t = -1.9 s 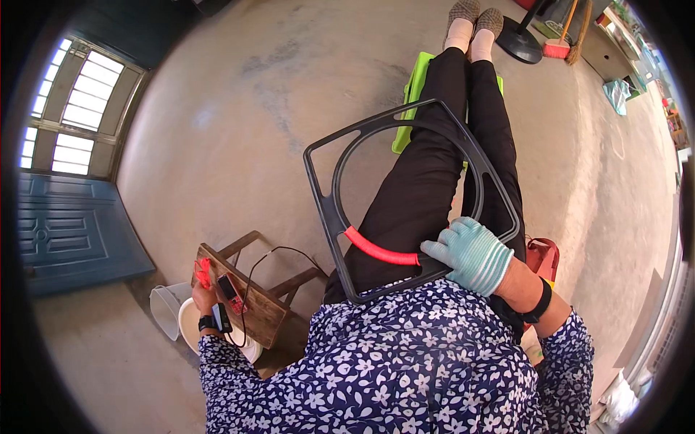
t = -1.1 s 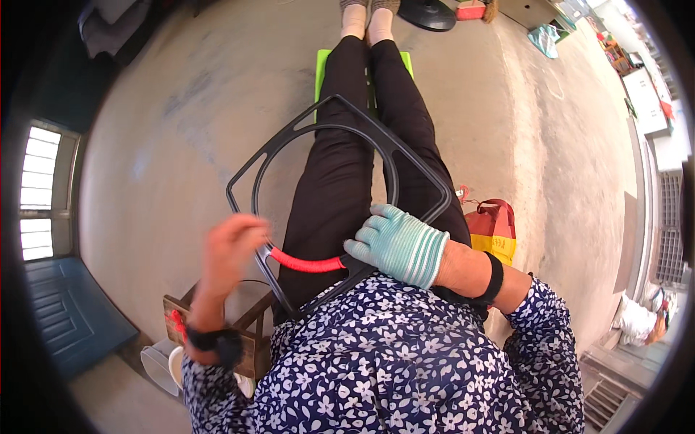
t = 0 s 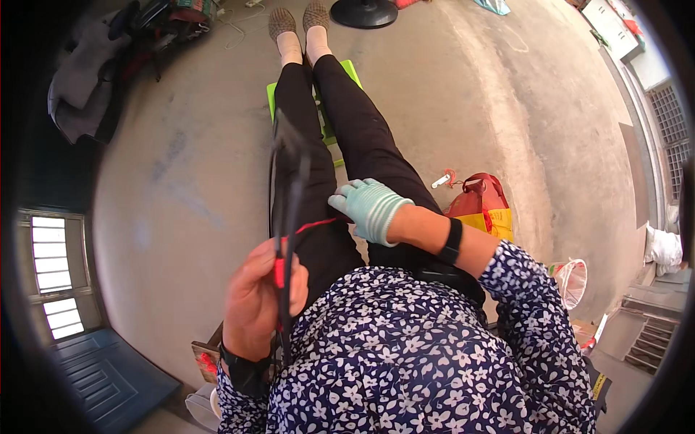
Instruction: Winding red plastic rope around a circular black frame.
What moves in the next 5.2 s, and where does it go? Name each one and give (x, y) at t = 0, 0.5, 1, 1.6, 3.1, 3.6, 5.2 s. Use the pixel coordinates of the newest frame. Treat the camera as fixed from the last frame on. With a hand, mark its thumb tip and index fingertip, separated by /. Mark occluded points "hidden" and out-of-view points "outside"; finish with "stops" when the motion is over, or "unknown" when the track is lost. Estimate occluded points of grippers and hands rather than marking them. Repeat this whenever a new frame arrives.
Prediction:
black plastic frame with circular ring: (289, 222) (178, 233) (134, 239) (304, 229) (294, 231) (302, 233) (297, 221)
bundle of red plastic rope: hidden (347, 221) (354, 227) (415, 176) (576, 213) (415, 238) (551, 195)
left hand: (264, 248)/(283, 264) (161, 285)/(189, 303) (76, 308)/(83, 324) (317, 229)/(328, 235) (334, 226)/(337, 232) (350, 235)/(352, 245) (346, 234)/(355, 237)
right hand: (355, 222)/(339, 204) (354, 219)/(347, 206) (345, 214)/(348, 206) (398, 143)/(386, 155) (594, 198)/(583, 201) (406, 231)/(403, 210) (547, 184)/(547, 166)

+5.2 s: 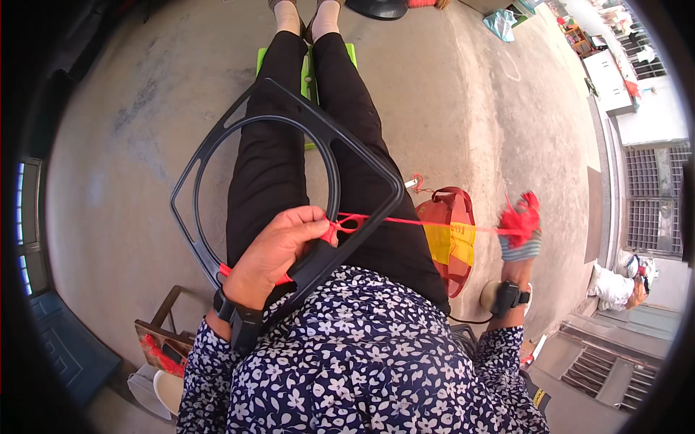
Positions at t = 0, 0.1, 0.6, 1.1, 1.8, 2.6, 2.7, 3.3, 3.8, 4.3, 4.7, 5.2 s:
black plastic frame with circular ring: (277, 201) (276, 200) (278, 197) (283, 200) (286, 199) (291, 202) (291, 203) (292, 202) (285, 198) stops
bundle of red plastic rope: (520, 220) (531, 234) (538, 252) (384, 252) (380, 221) (346, 210) (348, 210) (416, 173) (539, 229) (389, 218) (455, 249) (405, 237)
left hand: (328, 223)/(336, 228) (328, 219)/(335, 224) (324, 209)/(328, 220) (325, 214)/(328, 221) (331, 216)/(336, 226) (317, 199)/(340, 213) (316, 201)/(340, 213) (325, 216)/(344, 227) (335, 226)/(347, 226) (334, 227)/(347, 228) (330, 218)/(343, 227) (332, 216)/(334, 226)
right hand: (519, 210)/(522, 194) (534, 223)/(532, 213) (548, 233)/(542, 235) (360, 244)/(357, 245) (374, 204)/(367, 192) (360, 158)/(331, 182) (359, 160)/(333, 183) (431, 149)/(416, 149) (559, 215)/(546, 211) (369, 218)/(367, 214) (443, 245)/(436, 237) (415, 212)/(403, 194)

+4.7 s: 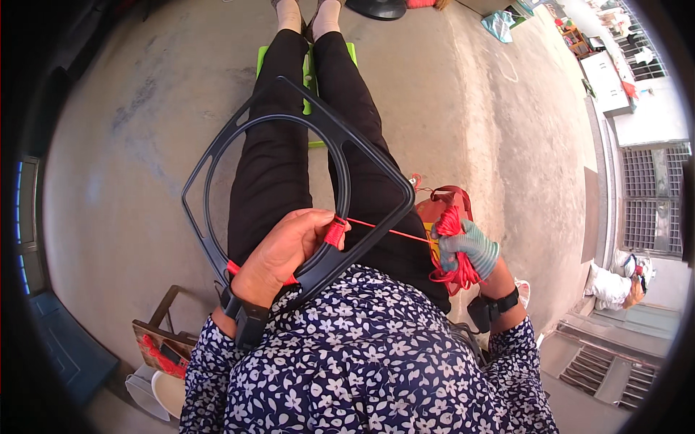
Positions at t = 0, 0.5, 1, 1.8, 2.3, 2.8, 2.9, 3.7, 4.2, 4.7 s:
bundle of red plastic rope: (454, 247) (405, 236) (348, 213) (496, 213) (421, 209) (418, 248) (417, 241) (352, 212) (396, 177) (521, 236)
left hand: (329, 217)/(343, 226) (332, 215)/(334, 225) (328, 205)/(343, 216) (342, 225)/(354, 227) (342, 227)/(353, 228) (342, 218)/(348, 232) (340, 218)/(343, 230) (340, 211)/(351, 227) (347, 236)/(356, 242) (341, 225)/(350, 226)
right hand: (442, 243)/(435, 235) (414, 211)/(401, 193) (347, 184)/(334, 180) (507, 197)/(494, 195) (414, 194)/(409, 195) (396, 242)/(400, 246) (400, 229)/(401, 233) (355, 175)/(331, 195) (430, 152)/(413, 151) (537, 221)/(530, 220)

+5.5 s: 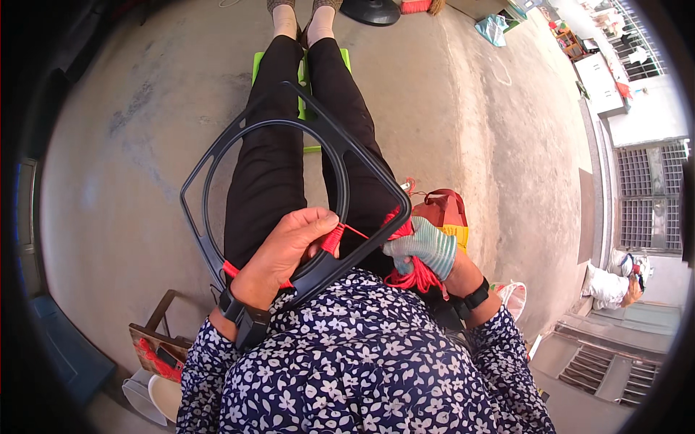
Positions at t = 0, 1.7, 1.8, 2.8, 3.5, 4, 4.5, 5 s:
bundle of red plastic rope: (410, 255) (430, 189) (438, 195) (419, 243) (353, 204) (334, 194) (518, 229) (528, 254)
left hand: (333, 221)/(338, 230) (333, 229)/(344, 231) (334, 232)/(344, 231) (315, 206)/(339, 227) (332, 220)/(335, 227) (314, 207)/(336, 224) (320, 212)/(341, 226) (329, 212)/(335, 220)
right hand: (387, 246)/(388, 247) (449, 167)/(433, 163) (462, 174)/(447, 170) (401, 238)/(402, 233) (357, 194)/(345, 180) (364, 159)/(346, 167) (517, 213)/(512, 209) (535, 235)/(521, 231)

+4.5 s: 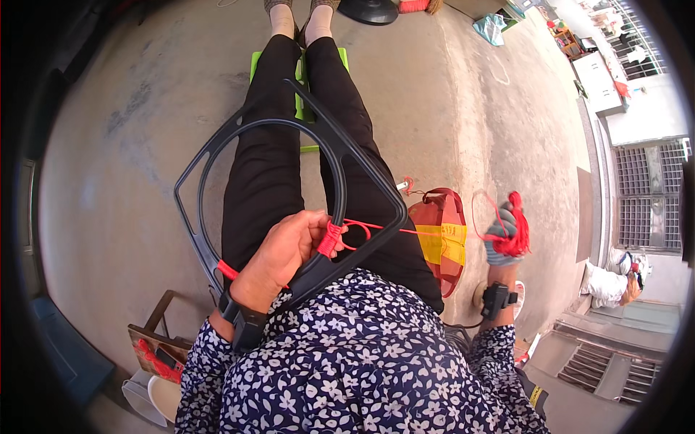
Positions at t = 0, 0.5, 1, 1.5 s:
bundle of red plastic rope: (516, 228) (526, 252) (362, 223) (346, 219)
left hand: (317, 211)/(338, 225) (325, 211)/(332, 219) (327, 222)/(335, 228) (318, 207)/(343, 227)
right hand: (514, 211)/(509, 207) (532, 234)/(519, 230) (368, 219)/(356, 204) (352, 183)/(325, 196)

